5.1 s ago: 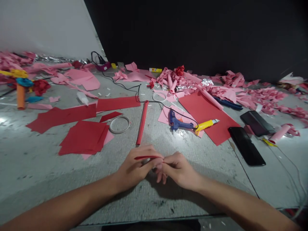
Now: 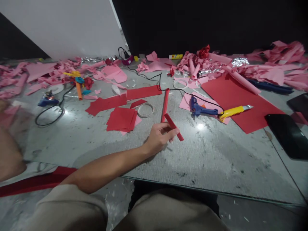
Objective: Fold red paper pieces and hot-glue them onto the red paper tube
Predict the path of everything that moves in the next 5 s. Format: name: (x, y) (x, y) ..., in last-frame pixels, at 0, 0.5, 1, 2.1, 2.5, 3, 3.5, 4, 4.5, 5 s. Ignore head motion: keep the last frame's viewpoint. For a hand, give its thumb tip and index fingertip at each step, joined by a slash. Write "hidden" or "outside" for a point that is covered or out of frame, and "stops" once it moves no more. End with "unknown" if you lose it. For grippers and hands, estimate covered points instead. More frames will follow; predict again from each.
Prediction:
small red paper strip: (174, 127) (173, 128) (176, 135) (190, 146) (189, 146) (185, 142) (180, 133) (178, 135) (178, 131) (177, 130)
left hand: (179, 130)/(177, 134) (180, 131)/(178, 136) (174, 133)/(182, 130) (182, 135)/(186, 133) (183, 135)/(188, 132) (181, 136)/(188, 134) (181, 131)/(182, 137) (182, 135)/(187, 134) (183, 136)/(188, 135) (184, 135)/(183, 139)

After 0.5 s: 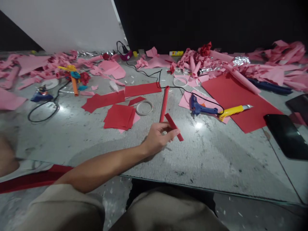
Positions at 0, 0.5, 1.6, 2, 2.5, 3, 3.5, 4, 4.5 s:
small red paper strip: (174, 127) (176, 134) (190, 146) (190, 145) (186, 141) (181, 132) (179, 134) (179, 130) (177, 129)
left hand: (181, 130)/(179, 135) (175, 132)/(183, 129) (183, 134)/(187, 132) (184, 134)/(189, 131) (182, 135)/(189, 133) (181, 130)/(182, 136) (183, 135)/(188, 133) (184, 135)/(189, 135) (184, 135)/(183, 139)

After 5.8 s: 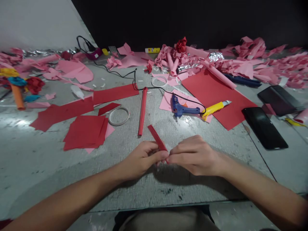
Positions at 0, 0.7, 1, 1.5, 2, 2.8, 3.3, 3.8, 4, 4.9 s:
small red paper strip: (159, 141) (164, 151) (165, 152) (166, 154) (166, 158) (165, 162) (163, 152) stops
left hand: (170, 153)/(161, 165) (166, 147)/(162, 157) (163, 144)/(160, 154) (165, 145)/(163, 151) (164, 145)/(162, 152) (162, 142)/(164, 147) (159, 137)/(159, 140) (161, 143)/(163, 146) (163, 145)/(165, 147) (163, 145)/(165, 143)
right hand: (172, 161)/(167, 164) (169, 161)/(164, 164) (170, 159)/(163, 160) (168, 160)/(166, 160) (168, 159)/(164, 158) (166, 167)/(164, 163) (167, 168)/(167, 165) (167, 162)/(157, 154) (167, 161)/(160, 160) (166, 169)/(160, 164)

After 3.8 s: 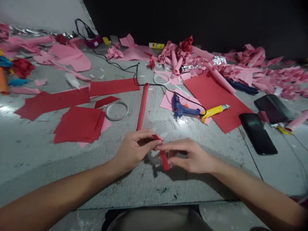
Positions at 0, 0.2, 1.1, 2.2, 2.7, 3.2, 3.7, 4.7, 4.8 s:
small red paper strip: (163, 153) (164, 152) (163, 151) (163, 148) (159, 146) (165, 155) (167, 151) (172, 181) (173, 182)
left hand: (161, 142)/(163, 145) (163, 144)/(164, 146) (163, 144)/(165, 142) (161, 141)/(155, 154) (159, 137)/(154, 148) (162, 143)/(159, 155) (161, 145)/(168, 142) (152, 181)/(163, 185) (156, 180)/(165, 186)
right hand: (166, 161)/(157, 153) (166, 160)/(159, 158) (164, 168)/(159, 163) (168, 175)/(164, 168) (179, 137)/(176, 147) (171, 162)/(161, 160) (171, 167)/(167, 162) (189, 167)/(184, 175) (189, 170)/(184, 176)

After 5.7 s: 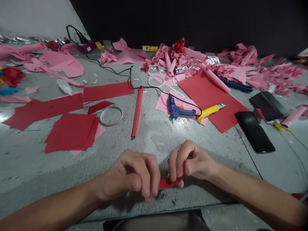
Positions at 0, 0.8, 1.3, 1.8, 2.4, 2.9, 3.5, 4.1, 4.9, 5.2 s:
small red paper strip: (164, 184) (165, 174) (163, 178) (165, 186) (167, 177) (167, 183) (166, 188) (164, 185) (164, 180) (164, 178)
left hand: (139, 186)/(145, 197) (148, 177)/(156, 184) (147, 176)/(148, 188) (155, 185)/(149, 195) (153, 171)/(165, 193) (158, 183)/(162, 203) (158, 190)/(155, 208) (162, 188)/(151, 202) (164, 187)/(156, 200) (165, 191)/(161, 204)
right hand: (187, 170)/(179, 176) (185, 155)/(181, 164) (191, 166)/(183, 176) (188, 183)/(186, 189) (183, 154)/(181, 169) (183, 158)/(184, 178) (182, 174)/(185, 193) (175, 184)/(179, 195) (173, 182)/(178, 189) (175, 176)/(177, 184)

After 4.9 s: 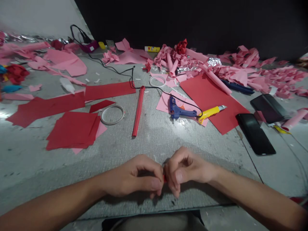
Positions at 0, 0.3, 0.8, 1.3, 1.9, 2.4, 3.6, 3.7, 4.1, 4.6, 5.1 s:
small red paper strip: (165, 179) (165, 177) (164, 179) (174, 165) (171, 164) (156, 150) (154, 138) (154, 138) (164, 145) (176, 130) (185, 117)
left hand: (164, 186)/(156, 200) (165, 190)/(161, 203) (163, 189)/(161, 205) (157, 179)/(159, 195) (154, 178)/(157, 192) (151, 147)/(158, 140) (150, 135)/(150, 131) (150, 136)/(151, 132) (157, 146)/(157, 138) (154, 132)/(155, 120) (150, 101)/(148, 96)
right hand: (174, 181)/(178, 189) (176, 175)/(177, 184) (172, 177)/(176, 185) (182, 171)/(169, 172) (172, 172)/(166, 167) (171, 151)/(170, 145) (170, 148)/(171, 144) (171, 147)/(171, 143) (172, 147)/(170, 134) (182, 129)/(179, 117) (190, 117)/(188, 111)

